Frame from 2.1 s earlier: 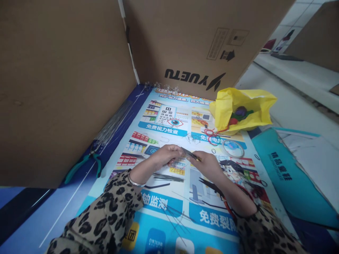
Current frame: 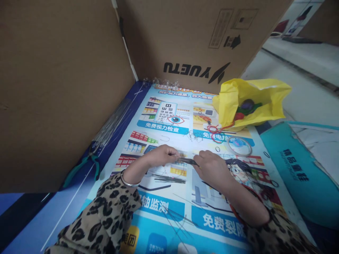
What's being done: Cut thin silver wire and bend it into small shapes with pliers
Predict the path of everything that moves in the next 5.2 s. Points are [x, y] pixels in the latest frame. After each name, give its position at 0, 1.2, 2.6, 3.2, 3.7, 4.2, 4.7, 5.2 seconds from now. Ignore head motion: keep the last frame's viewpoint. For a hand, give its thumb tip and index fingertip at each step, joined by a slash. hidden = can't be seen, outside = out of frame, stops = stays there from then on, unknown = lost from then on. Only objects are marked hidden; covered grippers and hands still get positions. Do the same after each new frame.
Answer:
black needle-nose pliers with yellow trim: [191, 162] [191, 159] [197, 156] [196, 154] [195, 150] [183, 147] [175, 136] [177, 136]
looped piece of thin silver wire: [180, 157] [181, 155] [181, 154] [180, 152] [165, 155] [155, 153] [166, 157] [172, 157]
left hand: [179, 158]/[180, 162] [180, 156]/[177, 160] [177, 154]/[178, 155] [178, 153]/[175, 156] [161, 153]/[158, 156] [150, 147]/[147, 152] [161, 157]/[161, 159] [163, 157]/[166, 156]
right hand: [194, 163]/[197, 164] [198, 161]/[198, 163] [194, 157]/[198, 159] [194, 157]/[199, 158] [195, 155]/[197, 152] [182, 151]/[187, 148] [175, 139]/[180, 136] [179, 139]/[183, 138]

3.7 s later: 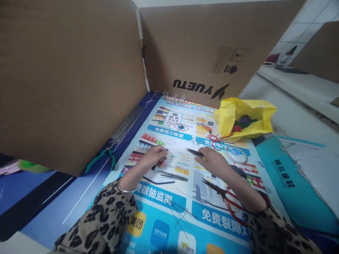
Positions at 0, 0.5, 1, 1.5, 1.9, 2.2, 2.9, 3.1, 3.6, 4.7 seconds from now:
black needle-nose pliers with yellow trim: [198, 153] [187, 150] [181, 141] [182, 140] [189, 145] [195, 144] [198, 148] [189, 156] [185, 174] [191, 167]
looped piece of thin silver wire: [170, 157] [161, 155] [171, 160] [176, 160] [177, 162] [177, 162] [177, 162] [177, 162] [177, 162] [180, 162]
left hand: [169, 152]/[166, 155] [159, 147]/[157, 151] [168, 157]/[168, 158] [170, 157]/[172, 156] [172, 144]/[173, 140] [179, 139]/[180, 143] [185, 147]/[184, 150] [163, 140]/[162, 142] [157, 144]/[156, 144] [172, 158]/[174, 164]
right hand: [197, 157]/[199, 156] [186, 153]/[191, 152] [181, 143]/[185, 141] [184, 143]/[187, 143] [192, 147]/[194, 148] [195, 147]/[197, 146] [194, 153]/[195, 154] [188, 159]/[189, 159] [185, 175]/[184, 174] [187, 170]/[190, 174]

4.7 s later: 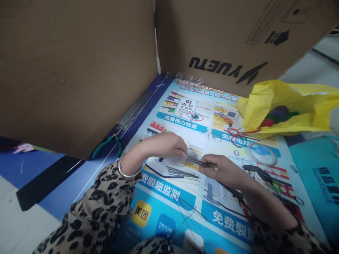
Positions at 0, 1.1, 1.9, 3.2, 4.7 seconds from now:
black needle-nose pliers with yellow trim: [206, 164] [210, 149] [213, 146] [212, 145] [205, 152]
looped piece of thin silver wire: [191, 155] [195, 151] [198, 152] [198, 150] [192, 147]
left hand: [184, 153]/[186, 160] [190, 147]/[192, 151] [204, 147]/[198, 148] [201, 148]/[204, 144] [194, 137]/[192, 141]
right hand: [201, 168]/[202, 171] [206, 156]/[207, 158] [206, 152]/[208, 152] [206, 152]/[207, 152] [213, 153]/[209, 149]

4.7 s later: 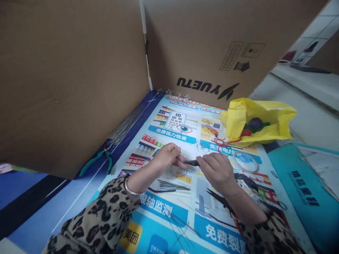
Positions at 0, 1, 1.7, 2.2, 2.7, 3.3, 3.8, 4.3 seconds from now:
black needle-nose pliers with yellow trim: [194, 163] [196, 167] [189, 166] [188, 168] [187, 168] [189, 169] [193, 173] [196, 163]
looped piece of thin silver wire: [183, 158] [185, 160] [180, 162] [180, 163] [181, 163] [183, 161] [187, 166] [183, 156]
left hand: [182, 149]/[180, 153] [185, 154]/[186, 158] [183, 153]/[181, 157] [185, 154]/[183, 161] [185, 155]/[183, 161] [185, 155]/[184, 160] [183, 166]/[185, 166] [181, 153]/[181, 154]
right hand: [201, 163]/[197, 160] [197, 170]/[195, 170] [198, 167]/[191, 162] [196, 169]/[189, 164] [195, 170]/[188, 165] [192, 171]/[191, 170] [190, 176]/[186, 176] [194, 165]/[193, 164]

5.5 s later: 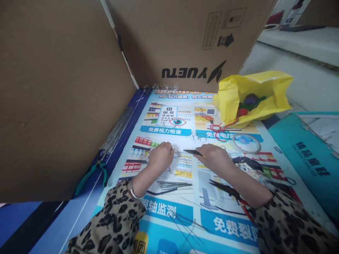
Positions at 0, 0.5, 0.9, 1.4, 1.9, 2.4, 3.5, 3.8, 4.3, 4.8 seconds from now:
looped piece of thin silver wire: [176, 152] [176, 150] [176, 151] [177, 151] [177, 151] [179, 151] [181, 154] [180, 153] [183, 155] [185, 153]
left hand: [171, 150]/[170, 151] [170, 146]/[169, 149] [172, 146]/[173, 148] [173, 148]/[172, 148] [173, 147]/[173, 149] [177, 147]/[175, 150] [179, 154]/[178, 155] [180, 150]/[177, 152] [182, 152]/[179, 156] [182, 155]/[185, 157]

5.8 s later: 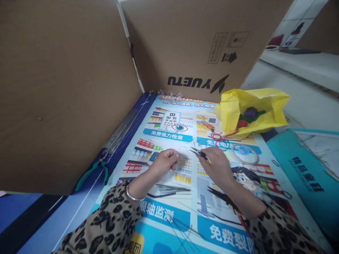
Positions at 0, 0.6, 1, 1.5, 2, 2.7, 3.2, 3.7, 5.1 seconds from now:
black needle-nose pliers with yellow trim: [202, 155] [192, 160] [192, 160] [194, 161] [195, 160] [193, 160] stops
left hand: [181, 154]/[179, 159] [181, 157]/[180, 161] [180, 157]/[180, 161] [180, 158]/[180, 162] [182, 161]/[180, 165] stops
right hand: [200, 156]/[200, 153] [197, 162]/[196, 160] [195, 163]/[195, 161] [193, 164]/[193, 163] [195, 162]/[194, 161] stops

